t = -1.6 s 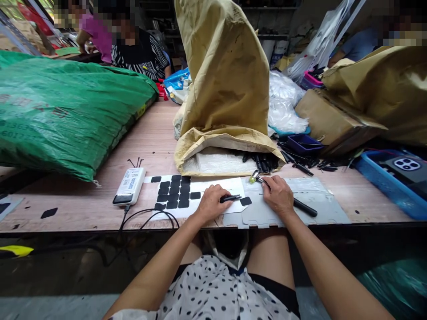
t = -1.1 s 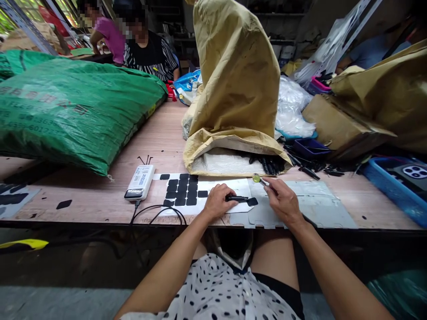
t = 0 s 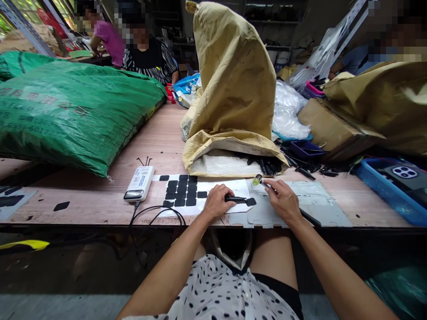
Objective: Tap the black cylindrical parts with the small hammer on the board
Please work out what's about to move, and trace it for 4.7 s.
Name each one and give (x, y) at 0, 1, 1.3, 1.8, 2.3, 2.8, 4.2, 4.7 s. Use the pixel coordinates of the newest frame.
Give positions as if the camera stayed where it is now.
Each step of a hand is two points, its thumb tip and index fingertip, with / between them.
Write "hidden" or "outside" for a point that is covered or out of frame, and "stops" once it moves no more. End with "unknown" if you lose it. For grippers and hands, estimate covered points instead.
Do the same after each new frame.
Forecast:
left hand: (234, 202)/(233, 198) (241, 257)/(242, 252) (250, 250)/(250, 245) (252, 161)/(247, 160) (235, 197)/(234, 194) (235, 202)/(235, 197) (232, 202)/(232, 198) (234, 206)/(234, 201)

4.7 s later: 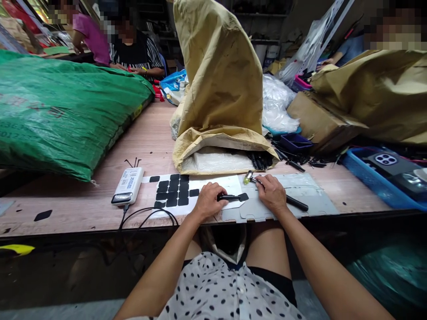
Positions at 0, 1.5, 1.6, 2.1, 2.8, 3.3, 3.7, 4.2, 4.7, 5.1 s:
small hammer with yellow tip and black handle: (276, 191) (276, 190) (276, 191) (276, 192) (265, 205) (279, 191) stops
black cylindrical part: hidden (242, 167) (233, 183) (226, 192) (226, 192) (226, 193) (225, 193) (238, 215) hidden hidden
left hand: (227, 202)/(227, 198) (241, 171)/(239, 170) (233, 185)/(232, 183) (226, 196)/(226, 191) (226, 197)/(227, 192) (225, 197)/(225, 192) (224, 196)/(225, 192) (236, 219)/(235, 215) (230, 243)/(234, 241) (253, 175)/(251, 177)
right hand: (258, 183)/(256, 179) (259, 182)/(256, 179) (259, 183)/(256, 179) (258, 182)/(254, 176) (247, 196)/(239, 187) (261, 181)/(257, 175) stops

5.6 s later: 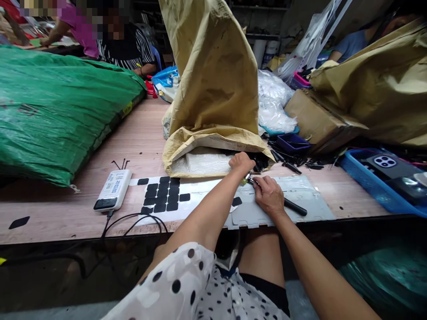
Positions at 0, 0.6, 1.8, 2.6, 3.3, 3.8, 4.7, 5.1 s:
small hammer with yellow tip and black handle: (274, 194) (275, 194) (261, 207) (258, 208) (256, 212) (276, 189) stops
right hand: (256, 184)/(254, 179) (256, 184)/(254, 179) (246, 199)/(241, 189) (241, 199)/(235, 191) (239, 203)/(231, 194) (260, 177)/(256, 172) stops

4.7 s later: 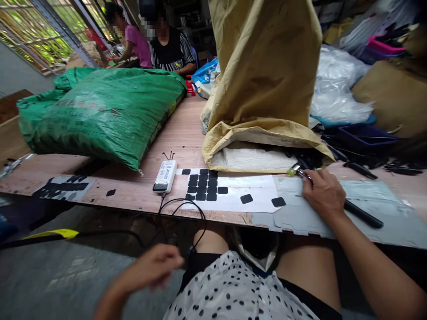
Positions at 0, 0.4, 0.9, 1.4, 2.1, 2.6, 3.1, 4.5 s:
left hand: (186, 253)/(176, 264) (175, 185)/(156, 182) (169, 188)/(155, 180) (171, 187)/(155, 180) (169, 186)/(155, 182) (164, 185)/(146, 181) (269, 202)/(271, 196) (255, 193)/(256, 188)

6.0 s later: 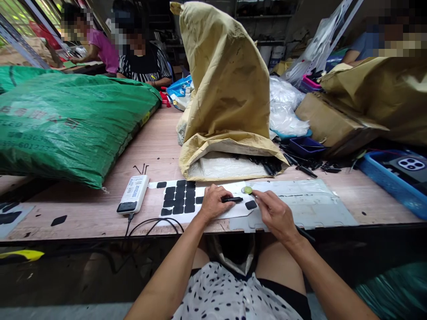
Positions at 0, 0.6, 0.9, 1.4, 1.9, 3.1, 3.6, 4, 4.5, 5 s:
small hammer with yellow tip and black handle: (278, 212) (288, 197) (289, 197) (290, 197) (289, 196) (289, 196) (270, 212) (273, 214) (289, 198) (288, 197)
left hand: (234, 204)/(232, 199) (234, 205)/(232, 198) (237, 203)/(235, 199) (236, 259)/(236, 249) (241, 164)/(240, 160) (235, 205)/(234, 199) stops
right hand: (259, 200)/(251, 191) (269, 188)/(265, 182) (269, 187)/(266, 183) (269, 187)/(266, 183) (269, 187)/(266, 183) (269, 187)/(265, 181) (251, 201)/(243, 193) (254, 204)/(245, 195) (268, 188)/(263, 182) (267, 188)/(264, 183)

